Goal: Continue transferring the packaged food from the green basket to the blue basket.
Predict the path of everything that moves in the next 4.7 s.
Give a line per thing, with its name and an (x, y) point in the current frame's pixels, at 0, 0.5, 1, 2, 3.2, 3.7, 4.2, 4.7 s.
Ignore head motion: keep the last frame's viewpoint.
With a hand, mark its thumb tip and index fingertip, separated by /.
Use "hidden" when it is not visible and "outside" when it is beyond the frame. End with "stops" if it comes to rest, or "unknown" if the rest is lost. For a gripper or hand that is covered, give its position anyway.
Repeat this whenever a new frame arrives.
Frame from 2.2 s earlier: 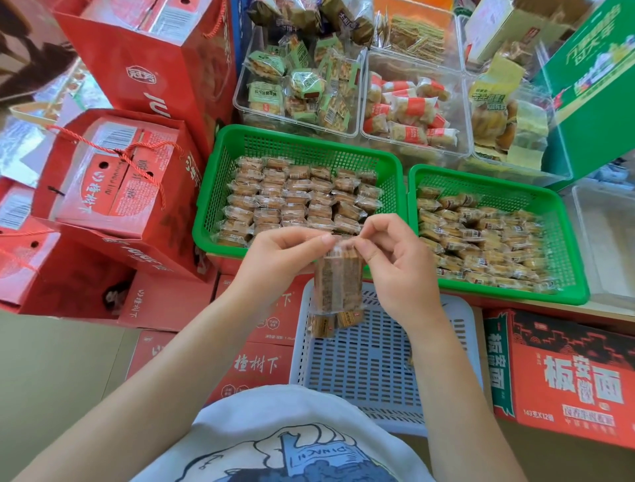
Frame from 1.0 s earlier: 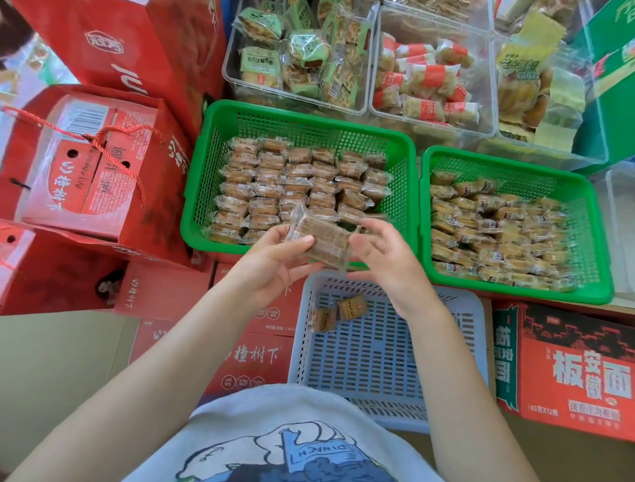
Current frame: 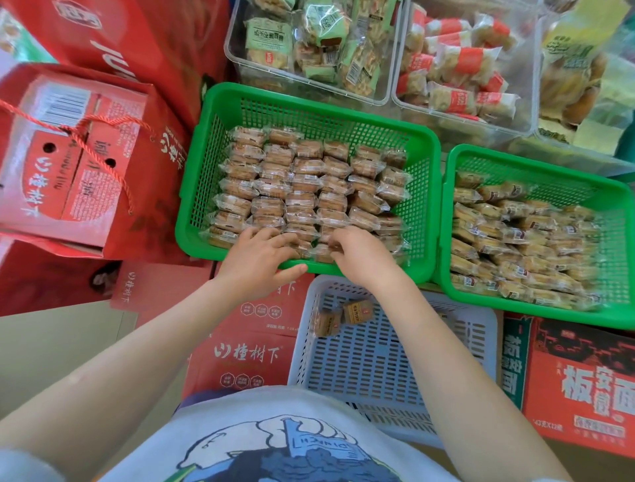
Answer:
clear-wrapped brown cracker packet: hidden (331, 233) (344, 235) (378, 325) (375, 452) (370, 398) (337, 323) (339, 244)
left hand: (306, 265)/(295, 254) (324, 270)/(324, 245) (324, 270)/(322, 246) (347, 311)/(345, 278) (319, 391)/(327, 396) (327, 399)/(313, 378) (297, 303)/(296, 313) (305, 234)/(312, 240)
right hand: (335, 250)/(332, 243) (331, 240)/(349, 250) (359, 235)/(361, 239) (415, 324)/(386, 307) (444, 413)/(415, 392) (438, 363)/(430, 375) (375, 315)/(371, 319) (356, 244)/(356, 231)

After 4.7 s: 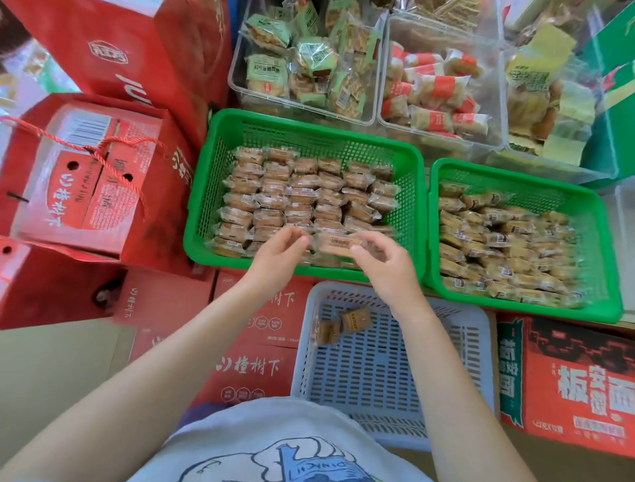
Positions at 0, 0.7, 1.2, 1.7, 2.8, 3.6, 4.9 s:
clear-wrapped brown cracker packet: (328, 226) (328, 226) (328, 226) (328, 226) (328, 229) (351, 242) (343, 295)
left hand: (305, 237)/(311, 244) (302, 250)/(292, 245) (319, 255)/(320, 230) (324, 255)/(322, 231) (320, 254)/(320, 232) (337, 246)/(338, 229) (305, 264)/(309, 274)
right hand: (351, 244)/(351, 233) (313, 245)/(334, 231) (320, 237)/(342, 228) (339, 226)/(352, 218) (346, 225)/(346, 224) (379, 248)/(351, 242) (385, 294)/(390, 284)

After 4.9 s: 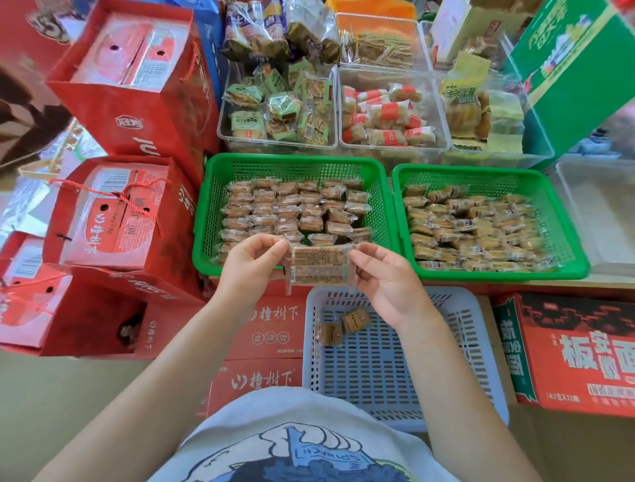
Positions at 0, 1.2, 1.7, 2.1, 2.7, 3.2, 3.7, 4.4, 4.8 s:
clear-wrapped brown cracker packet: (319, 265) (323, 268) (325, 247) (317, 247) (346, 214) (333, 213) (311, 229) (312, 237) (312, 237)
left hand: (285, 243)/(288, 249) (288, 241)/(291, 247) (298, 251)/(297, 248) (292, 246)/(292, 247) (306, 231)/(307, 223) (302, 237)/(306, 237) (299, 246)/(303, 248) (310, 247)/(306, 238) (317, 250)/(314, 235)
right hand: (350, 256)/(352, 248) (357, 252)/(350, 250) (363, 232)/(364, 232) (342, 246)/(343, 254) (358, 217)/(358, 216) (343, 220)/(345, 219) (308, 231)/(318, 224) (313, 240)/(326, 232) (319, 213)/(326, 214)

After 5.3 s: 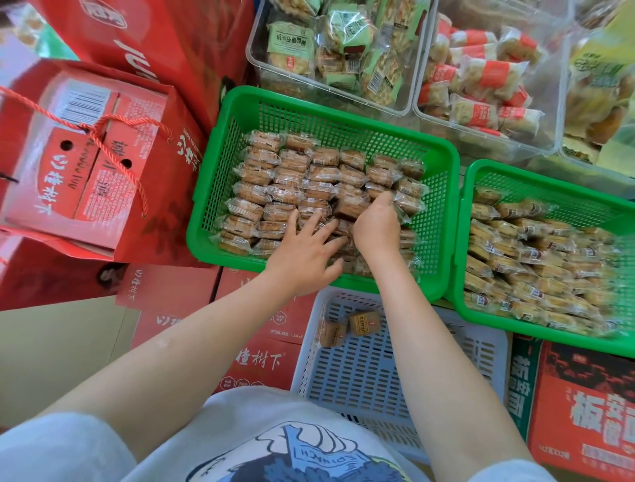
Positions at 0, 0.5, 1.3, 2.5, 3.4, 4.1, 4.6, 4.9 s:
clear-wrapped brown cracker packet: (352, 206) (396, 234) (354, 330) (341, 331) (370, 218) (346, 210) stops
left hand: (344, 257)/(344, 234) (347, 224)/(354, 216) (324, 299)/(329, 296) (285, 292)/(290, 303) (327, 227)/(322, 197) (332, 237)/(337, 200) (337, 232)/(344, 199) (336, 232)/(341, 201)
right hand: (375, 212)/(379, 203) (431, 246)/(418, 240) (395, 340)/(401, 324) (399, 332)/(397, 338) (374, 227)/(389, 211) (363, 217)/(360, 212) (370, 197)/(370, 191) (376, 189)/(374, 187)

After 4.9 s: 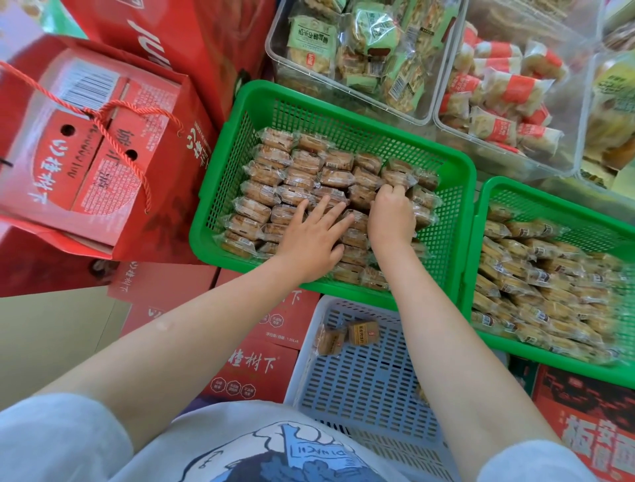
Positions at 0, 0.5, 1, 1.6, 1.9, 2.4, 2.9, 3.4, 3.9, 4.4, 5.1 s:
clear-wrapped brown cracker packet: (361, 197) (361, 197) (361, 199) (369, 195) (429, 184) (372, 297) (366, 332) (366, 343) (361, 329) (379, 276) (374, 199)
left hand: (345, 241)/(352, 208) (345, 240)/(352, 208) (344, 241)/(353, 208) (344, 241)/(351, 209) (347, 236)/(351, 210) (357, 313)/(365, 291) (331, 347)/(336, 332) (313, 343)/(306, 370) (313, 319)/(323, 342) (379, 298)/(376, 285) (339, 227)/(347, 193)
right hand: (389, 199)/(387, 196) (392, 190)/(386, 191) (379, 201)/(386, 209) (394, 199)/(389, 202) (480, 208)/(483, 212) (419, 332)/(414, 313) (437, 372)/(417, 367) (466, 393)/(439, 382) (447, 376)/(432, 382) (464, 296)/(410, 284) (385, 209)/(392, 195)

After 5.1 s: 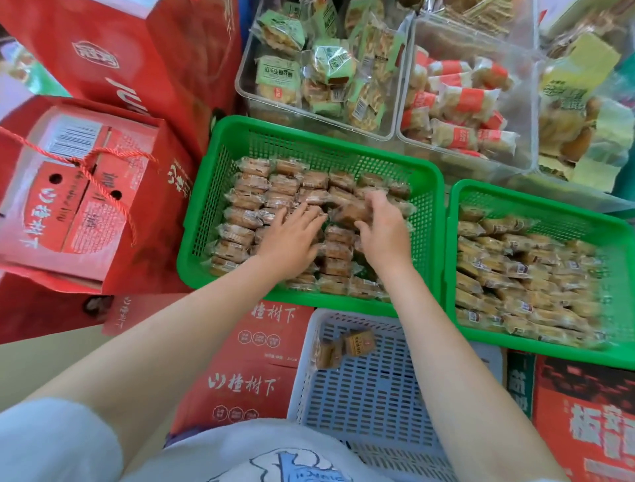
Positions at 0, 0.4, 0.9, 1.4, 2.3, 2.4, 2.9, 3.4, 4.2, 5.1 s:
clear-wrapped brown cracker packet: (351, 212) (341, 215) (339, 221) stops
clear-wrapped brown cracker packet: (342, 195) (342, 195) (337, 193) (341, 186) (371, 325) (371, 337) (372, 362) (341, 368) (356, 346) (367, 198)
left hand: (320, 241)/(325, 209) (332, 232)/(332, 207) (328, 237)/(327, 216) (328, 235)/(329, 211) (331, 334)/(351, 314) (330, 348)/(346, 320) (324, 375)/(327, 351) (305, 362)/(316, 366) (299, 344)/(316, 366) (314, 198)/(316, 186)
right hand: (361, 221)/(365, 206) (352, 214)/(348, 208) (343, 201)/(345, 188) (341, 193)/(350, 179) (428, 327)/(394, 309) (427, 336)/(404, 337) (439, 373)/(422, 381) (392, 416)/(387, 408) (424, 342)/(399, 354) (374, 199)/(387, 186)

